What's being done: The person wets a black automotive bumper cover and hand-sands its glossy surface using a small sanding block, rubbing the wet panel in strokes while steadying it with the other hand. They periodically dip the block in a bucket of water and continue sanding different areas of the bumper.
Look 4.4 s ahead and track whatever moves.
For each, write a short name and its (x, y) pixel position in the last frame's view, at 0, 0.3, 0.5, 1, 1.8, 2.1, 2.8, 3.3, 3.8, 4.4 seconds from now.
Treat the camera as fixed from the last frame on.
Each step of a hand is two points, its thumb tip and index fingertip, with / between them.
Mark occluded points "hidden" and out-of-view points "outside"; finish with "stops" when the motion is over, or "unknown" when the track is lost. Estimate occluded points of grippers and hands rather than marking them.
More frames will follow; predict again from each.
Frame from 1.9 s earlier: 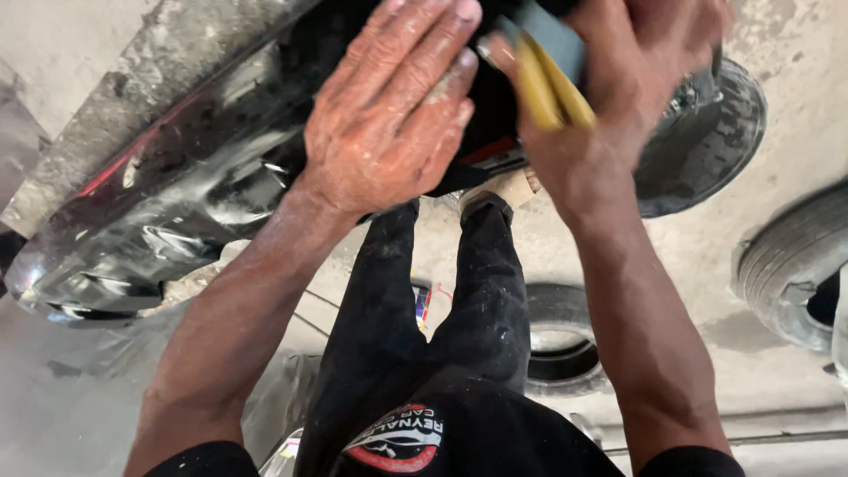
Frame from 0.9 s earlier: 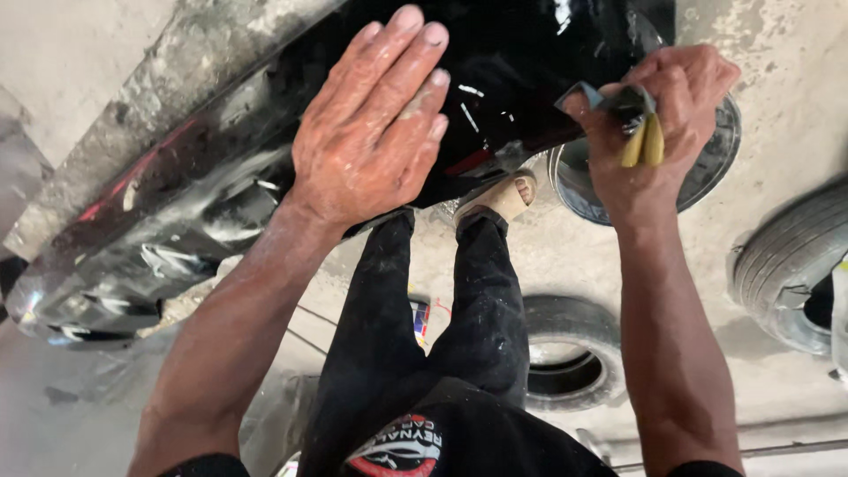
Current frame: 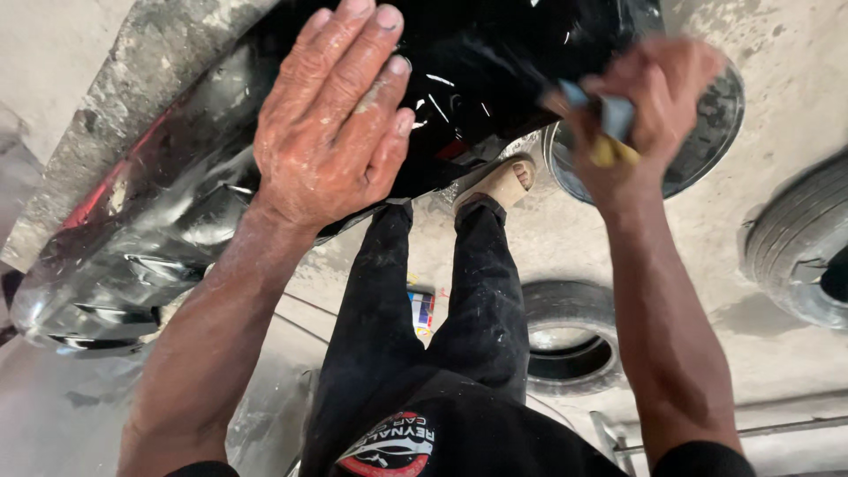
yellow sanding block wrapped in grey sandpaper: (604, 122) (634, 135) (584, 114) (594, 118) (498, 123) (536, 130) (525, 51) (588, 85) (575, 81) (526, 113)
left hand: (393, 102)/(395, 62) (390, 102)/(396, 64) (392, 101)/(393, 66) (391, 101)/(394, 67) (404, 107)/(419, 48) (386, 103)/(403, 52) (387, 110)/(405, 60) (409, 128)/(421, 80) (420, 140)/(430, 89) (439, 134)/(448, 79)
right hand: (536, 93)/(594, 79) (547, 108)/(602, 87) (557, 108)/(600, 94) (533, 93)/(576, 71) (486, 114)/(555, 35) (493, 118)/(556, 21) (526, 57)/outside (563, 68)/outside (557, 88)/(581, 15) (535, 101)/(566, 17)

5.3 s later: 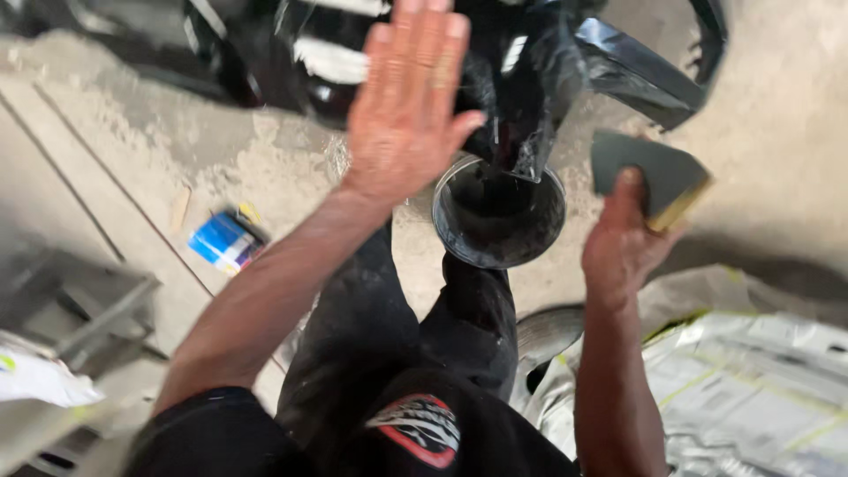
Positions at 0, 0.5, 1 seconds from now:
yellow sanding block wrapped in grey sandpaper: (655, 178) (574, 132) (559, 158)
left hand: (482, 122)/(451, 21) (479, 216)/(486, 170) (304, 42)/outside
right hand: (632, 169)/(664, 143) (518, 137)/(566, 107) (510, 126)/(550, 130)

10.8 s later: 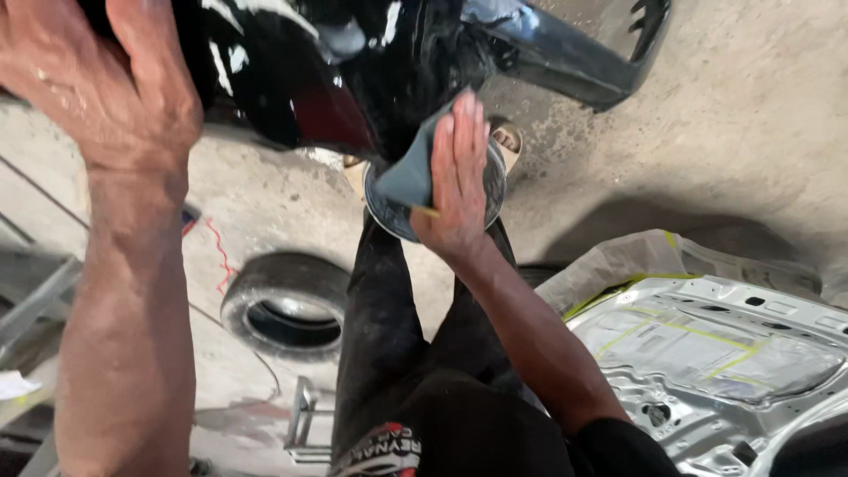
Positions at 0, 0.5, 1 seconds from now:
yellow sanding block wrapped in grey sandpaper: (413, 175) (389, 131) (405, 138)
right hand: (415, 153)/(444, 92) (404, 144)/(438, 69) (396, 143)/(431, 66)

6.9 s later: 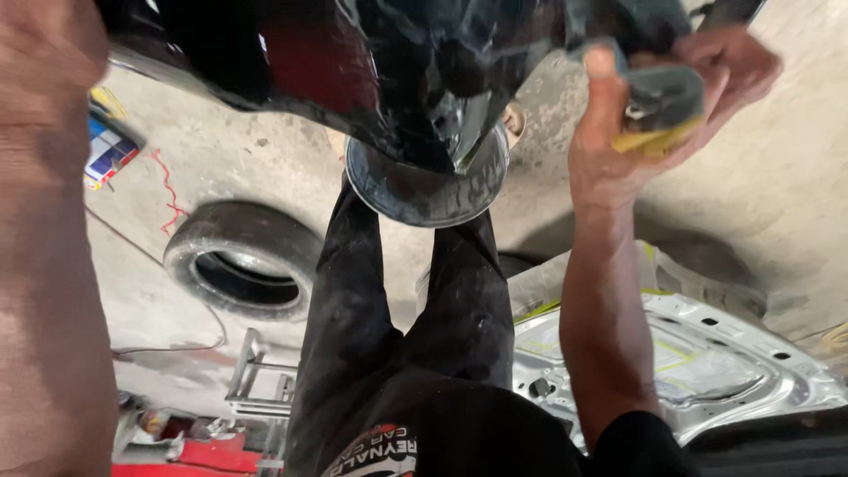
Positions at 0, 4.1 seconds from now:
right hand: (612, 45)/(749, 31) outside

